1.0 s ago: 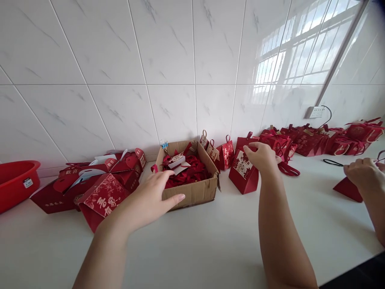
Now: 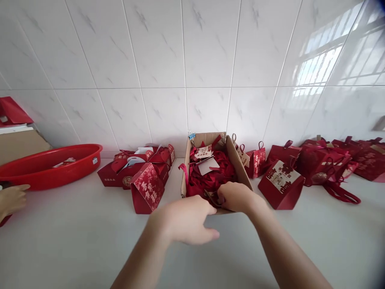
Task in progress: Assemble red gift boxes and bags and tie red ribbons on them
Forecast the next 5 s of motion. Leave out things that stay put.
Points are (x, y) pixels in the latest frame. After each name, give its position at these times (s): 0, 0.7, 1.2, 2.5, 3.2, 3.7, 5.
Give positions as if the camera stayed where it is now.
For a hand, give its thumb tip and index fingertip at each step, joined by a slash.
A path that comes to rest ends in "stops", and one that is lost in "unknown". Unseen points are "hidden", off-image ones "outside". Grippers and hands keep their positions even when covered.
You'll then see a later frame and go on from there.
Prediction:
gold ribbon strap: hidden hidden hidden (233, 176) (256, 219) (251, 221) hidden
left hand: (217, 235)/(221, 221) (191, 170)/(195, 169) (180, 177)/(192, 163) (202, 170)/(206, 166) (213, 180)/(219, 175) (231, 183)/(224, 203) (233, 233)/(233, 253)
right hand: (226, 202)/(223, 206) (219, 202)/(211, 193) (214, 201)/(207, 193) (234, 172)/(235, 163) (250, 190)/(247, 174) (241, 198)/(243, 182) (253, 237)/(241, 263)

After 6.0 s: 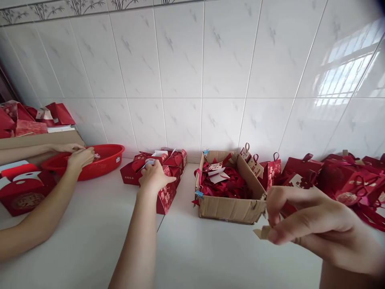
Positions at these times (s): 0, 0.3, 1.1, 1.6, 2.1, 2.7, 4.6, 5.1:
red floral gift bag with gold characters: (166, 191) (161, 182) (236, 190) (247, 192) (249, 194) (267, 199) (249, 191) (265, 186)
gold ribbon strap: (263, 233) (270, 237) (241, 205) (245, 205) (253, 207) hidden hidden (229, 197)
left hand: (177, 174)/(165, 169) (161, 169)/(152, 157) (219, 162)/(216, 165) (235, 172)/(237, 174) (243, 184)/(249, 182) (254, 226)/(262, 221) unknown
right hand: (283, 231)/(272, 248) (293, 238)/(285, 249) (249, 193)/(257, 187) (246, 189)/(247, 185) (250, 190)/(253, 185) (268, 223)/(279, 216) (244, 206)/(255, 210) (250, 201)/(263, 206)

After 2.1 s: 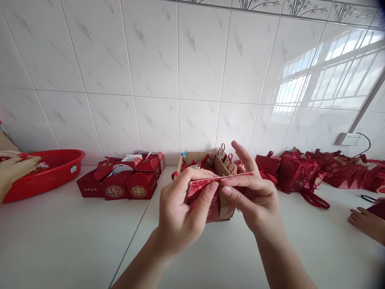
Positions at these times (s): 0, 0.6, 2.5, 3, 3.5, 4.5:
red floral gift bag with gold characters: (212, 197) (227, 200) (214, 192) (227, 186) (231, 183) (232, 183)
gold ribbon strap: (223, 207) hidden hidden (200, 201) (203, 200) (215, 227)
left hand: (215, 185)/(219, 183) (223, 226)/(228, 220) unknown
right hand: (221, 190)/(222, 185) (235, 221)/(244, 213) (215, 207)/(225, 210) (221, 201)/(232, 204) (222, 201)/(232, 203) (231, 206)/(236, 206)

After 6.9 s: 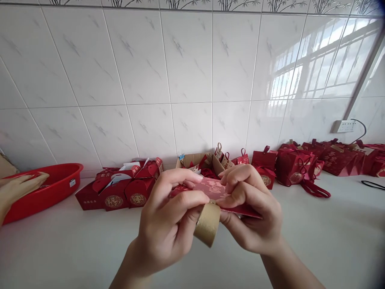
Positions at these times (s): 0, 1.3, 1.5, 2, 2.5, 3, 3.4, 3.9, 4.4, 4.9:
red floral gift bag with gold characters: (212, 191) (201, 233) (224, 204) (267, 175) (257, 188) stops
gold ribbon strap: (208, 223) (193, 185) (228, 161) (275, 146) (260, 166) stops
red gift box with rounded flaps: (140, 191) (140, 191) (140, 191) (140, 191) (140, 191) (140, 191) (140, 191) (141, 188) (129, 171) (141, 174)
left hand: (195, 199)/(212, 204) (198, 189)/(196, 190) (186, 183)/(186, 176) (180, 179)/(179, 172) (182, 181)/(183, 179) (150, 162)/(147, 161) (162, 170)/(160, 170) (156, 187)/(135, 185) (138, 165)/(106, 163) (140, 171)/(110, 141)
right hand: (215, 209)/(227, 215) (187, 211)/(193, 208) (220, 180)/(229, 184) (266, 152)/(271, 155) (265, 151)/(267, 150) (253, 154)/(252, 153) (213, 176)/(208, 176) (206, 192)/(204, 195) (209, 200)/(207, 205) (203, 204)/(203, 207)

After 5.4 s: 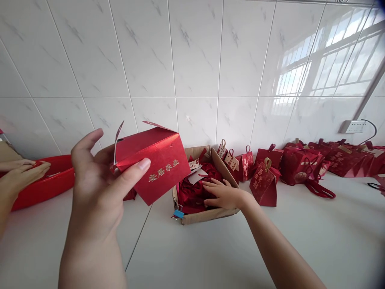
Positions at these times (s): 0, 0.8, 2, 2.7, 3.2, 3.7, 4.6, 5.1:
red gift box with rounded flaps: (152, 165) (148, 168) (219, 229) (211, 217) stops
left hand: (147, 164)/(106, 131) (146, 165)/(109, 130) (211, 250)/(213, 198) (204, 236)/(206, 192) (212, 218)/(209, 196) (212, 213)/(211, 198) (211, 202)/(211, 203) (210, 198)/(209, 201)
right hand: (204, 203)/(198, 192) (204, 202)/(208, 199) unknown

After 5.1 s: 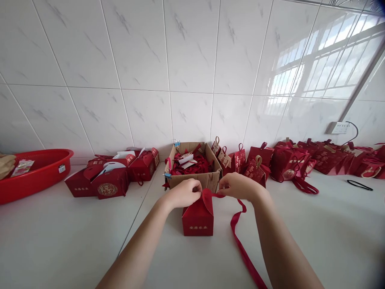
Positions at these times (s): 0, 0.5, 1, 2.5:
long red ribbon: (235, 221) (233, 221) (226, 222) (218, 220)
left hand: (201, 195)/(200, 197) (202, 190)/(201, 193) (201, 172)/(200, 178) (186, 204)/(179, 210)
right hand: (221, 193)/(224, 197) (212, 190)/(206, 186) (204, 196)/(202, 192) (192, 194)/(207, 196)

